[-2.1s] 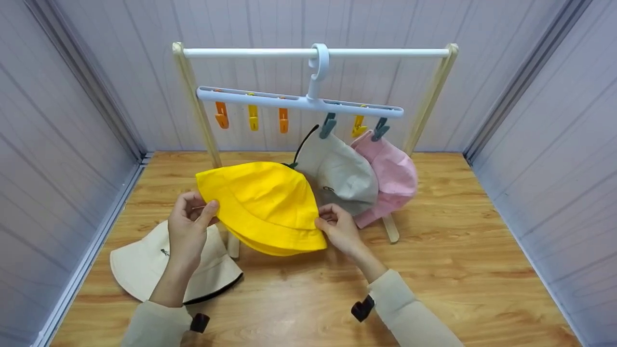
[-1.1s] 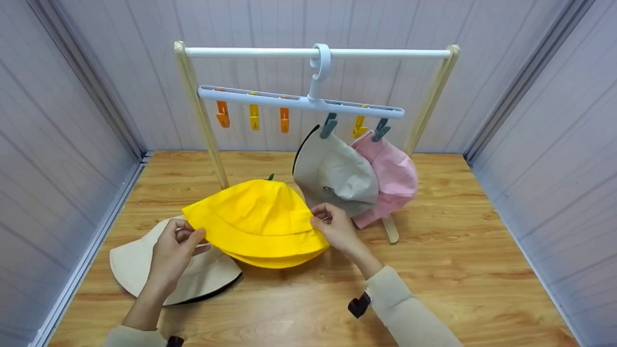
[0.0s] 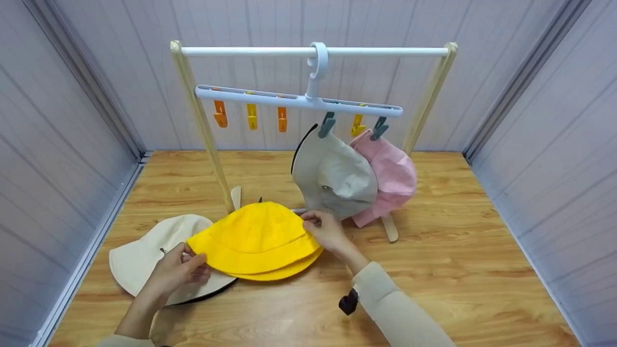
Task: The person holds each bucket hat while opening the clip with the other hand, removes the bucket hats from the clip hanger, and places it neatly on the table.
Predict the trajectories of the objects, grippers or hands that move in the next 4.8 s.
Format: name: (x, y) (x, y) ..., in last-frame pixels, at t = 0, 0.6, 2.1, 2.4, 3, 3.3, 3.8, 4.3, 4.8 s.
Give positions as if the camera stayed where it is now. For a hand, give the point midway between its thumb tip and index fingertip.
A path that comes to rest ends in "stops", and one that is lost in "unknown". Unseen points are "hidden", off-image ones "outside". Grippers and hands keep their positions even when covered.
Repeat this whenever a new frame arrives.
left hand: (200, 255) (201, 260) (197, 257) (187, 242) (207, 215) (223, 201) (250, 173) (278, 161) (290, 151)
right hand: (299, 220) (298, 226) (298, 229) (305, 222) (320, 184) (330, 165) (337, 148) (337, 141) (338, 140)

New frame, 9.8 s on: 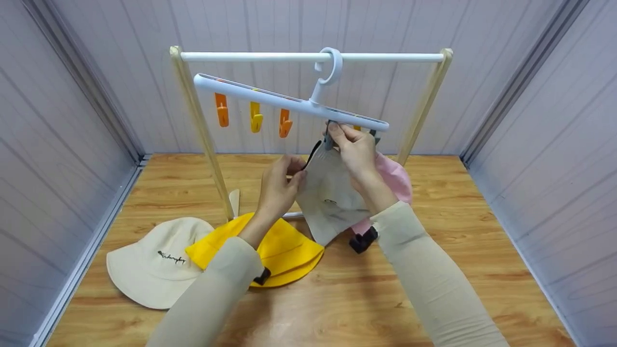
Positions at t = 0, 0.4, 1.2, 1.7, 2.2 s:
left hand: (301, 167) (300, 168) (296, 172) (294, 176) (293, 178)

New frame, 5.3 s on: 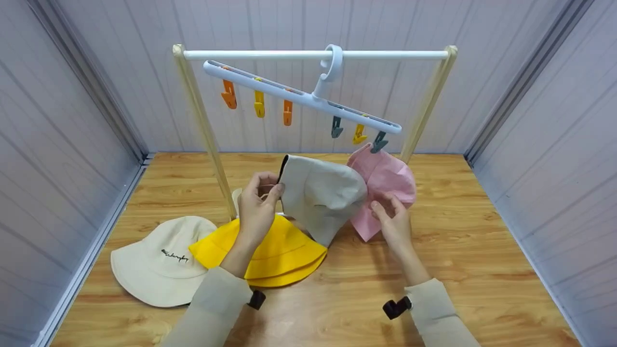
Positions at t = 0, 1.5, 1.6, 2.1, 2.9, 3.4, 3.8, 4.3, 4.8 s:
grey Smile bucket hat: (321, 196) (321, 198) (322, 199) (326, 211) (340, 239) (346, 244) stops
left hand: (278, 180) (273, 184) (274, 186) (274, 209) (289, 244) (292, 254) (296, 259) (293, 258) (293, 221)
right hand: (371, 196) (352, 214) (355, 214) (370, 215) (383, 227) (385, 227) (384, 221) (387, 219) (402, 183)

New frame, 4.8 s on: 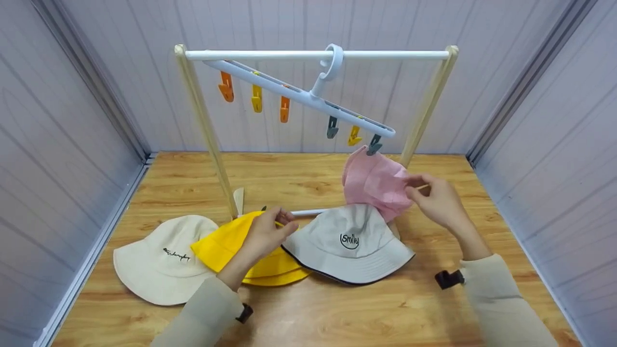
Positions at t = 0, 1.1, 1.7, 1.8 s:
left hand: (292, 221) (334, 168) (351, 157) (353, 156)
right hand: (402, 184) (391, 137) (382, 139) (382, 139)

